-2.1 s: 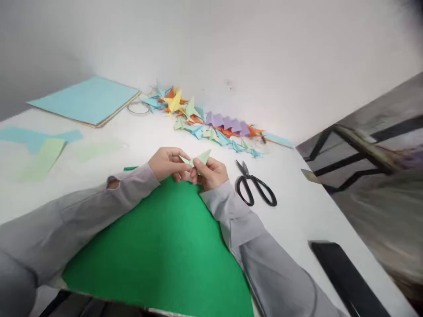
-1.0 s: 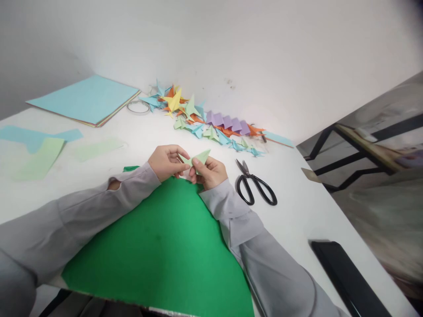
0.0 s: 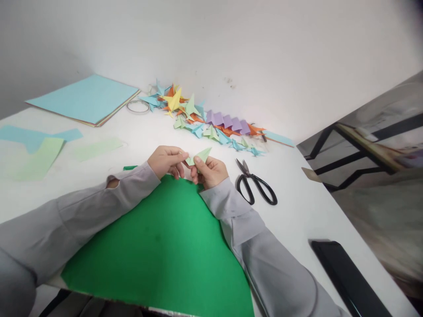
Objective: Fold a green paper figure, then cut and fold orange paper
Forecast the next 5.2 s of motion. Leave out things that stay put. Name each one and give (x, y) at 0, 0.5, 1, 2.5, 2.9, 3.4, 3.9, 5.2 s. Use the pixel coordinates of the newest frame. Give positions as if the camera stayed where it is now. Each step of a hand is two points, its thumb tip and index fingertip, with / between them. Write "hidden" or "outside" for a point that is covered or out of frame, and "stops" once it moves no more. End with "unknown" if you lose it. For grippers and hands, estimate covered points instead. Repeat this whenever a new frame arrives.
light green origami figure: (198, 158) (197, 157) (197, 158) (197, 164) (196, 158) (194, 167) (192, 170) (192, 173)
left hand: (196, 155)/(188, 164) (194, 150)/(188, 165) (201, 168)/(191, 173) (187, 166)/(196, 162) (193, 155)/(191, 156) (191, 161)/(189, 162) (194, 162)/(187, 166) (201, 158)/(189, 167)
right hand: (193, 156)/(191, 167) (196, 154)/(194, 169) (193, 156)/(194, 174) (196, 152)/(193, 166) (207, 153)/(204, 145) (193, 159)/(196, 158) (192, 159)/(195, 164) (193, 159)/(193, 164)

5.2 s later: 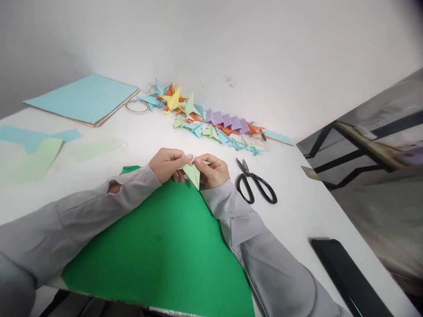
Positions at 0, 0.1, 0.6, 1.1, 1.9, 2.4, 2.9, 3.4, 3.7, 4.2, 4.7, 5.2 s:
light green origami figure: (192, 173) (192, 170) (193, 153) (191, 153) (194, 147) (192, 144) (194, 144) (196, 146) stops
left hand: (201, 157)/(189, 167) (197, 151)/(191, 163) (193, 155)/(192, 158) (197, 164)/(183, 151) (192, 153)/(183, 146) (194, 153)/(183, 145) (186, 146)/(181, 143) (184, 143)/(187, 143) (192, 148)/(186, 147) (191, 146)/(185, 153) (184, 134)/(185, 149) (193, 153)/(192, 141)
right hand: (194, 158)/(194, 163) (195, 157)/(195, 161) (197, 153)/(195, 157) (190, 159)/(194, 153) (195, 153)/(200, 146) (195, 149)/(197, 150) (205, 144)/(201, 151) (203, 145)/(201, 150) (198, 148)/(201, 153) (201, 147)/(201, 152) (202, 147)/(201, 152) (198, 150)/(198, 153)

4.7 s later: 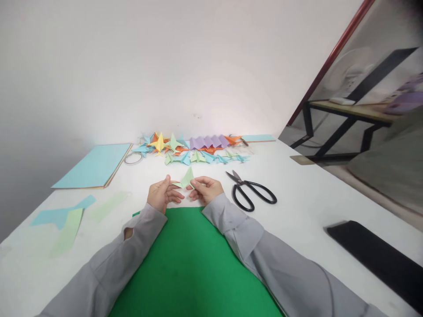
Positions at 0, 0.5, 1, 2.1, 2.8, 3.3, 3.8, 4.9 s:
light green origami figure: (186, 180) (186, 181) (187, 184) (184, 188) (185, 189) (183, 190) (184, 188) (184, 192)
left hand: (173, 175)/(179, 184) (184, 187)/(182, 176) (186, 191)/(183, 184) (185, 194)/(180, 185) (183, 188)/(179, 184) (176, 179)/(176, 179) (185, 189)/(179, 183) (184, 192)/(181, 183)
right hand: (190, 180)/(192, 183) (187, 184)/(190, 185) (191, 180)/(190, 187) (183, 189)/(187, 183) (182, 188)/(191, 194) (184, 187)/(191, 194) (184, 187)/(190, 193) (182, 192)/(186, 188)

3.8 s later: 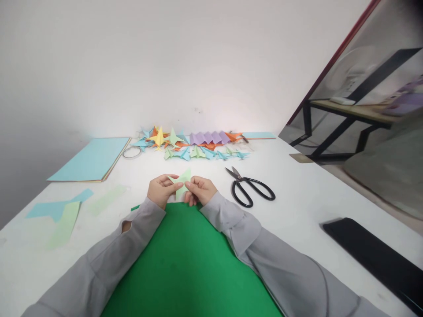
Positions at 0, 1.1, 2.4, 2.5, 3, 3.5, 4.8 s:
light green origami figure: (183, 182) (183, 187) (184, 183) (185, 183) (186, 184) (187, 183) (193, 176)
right hand: (183, 181)/(189, 187) (182, 186)/(185, 183) (181, 185)/(187, 189) (180, 187)/(184, 189) (181, 188)/(184, 189) (183, 187)/(183, 188) (190, 177)/(201, 183)

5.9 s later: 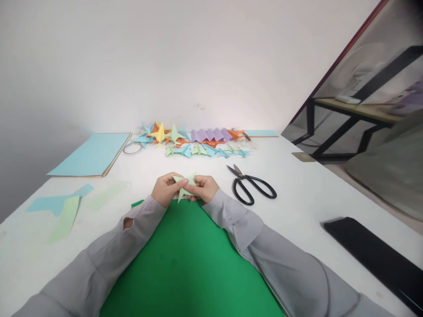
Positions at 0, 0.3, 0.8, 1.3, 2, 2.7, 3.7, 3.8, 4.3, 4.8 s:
light green origami figure: (184, 188) (185, 190) (186, 191) (187, 181) (183, 178) (171, 170) stops
black scissors: (247, 182) (247, 182) (247, 182) (247, 182) (247, 182) (247, 182) (222, 178) (213, 175) (199, 202) (198, 209)
left hand: (188, 181)/(183, 182) (190, 183)/(183, 183) (188, 182)/(183, 184) (193, 185)/(189, 184) (189, 181)/(185, 181) (178, 172)/(171, 174) stops
right hand: (181, 187)/(191, 189) (182, 185)/(188, 193) (183, 182)/(189, 188) (189, 173)/(191, 182) (185, 181)/(190, 180) (190, 179)/(191, 182) (221, 182)/(230, 171) (210, 182)/(213, 171) (198, 197)/(193, 195) (195, 204)/(194, 200)

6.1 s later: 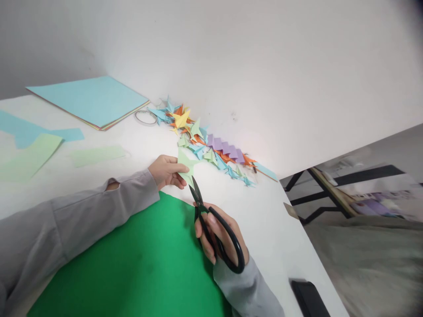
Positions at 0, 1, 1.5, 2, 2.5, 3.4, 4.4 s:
right hand: (207, 211)/(195, 221) (204, 211)/(192, 205) (203, 212)/(194, 216) (203, 211)/(192, 208) stops

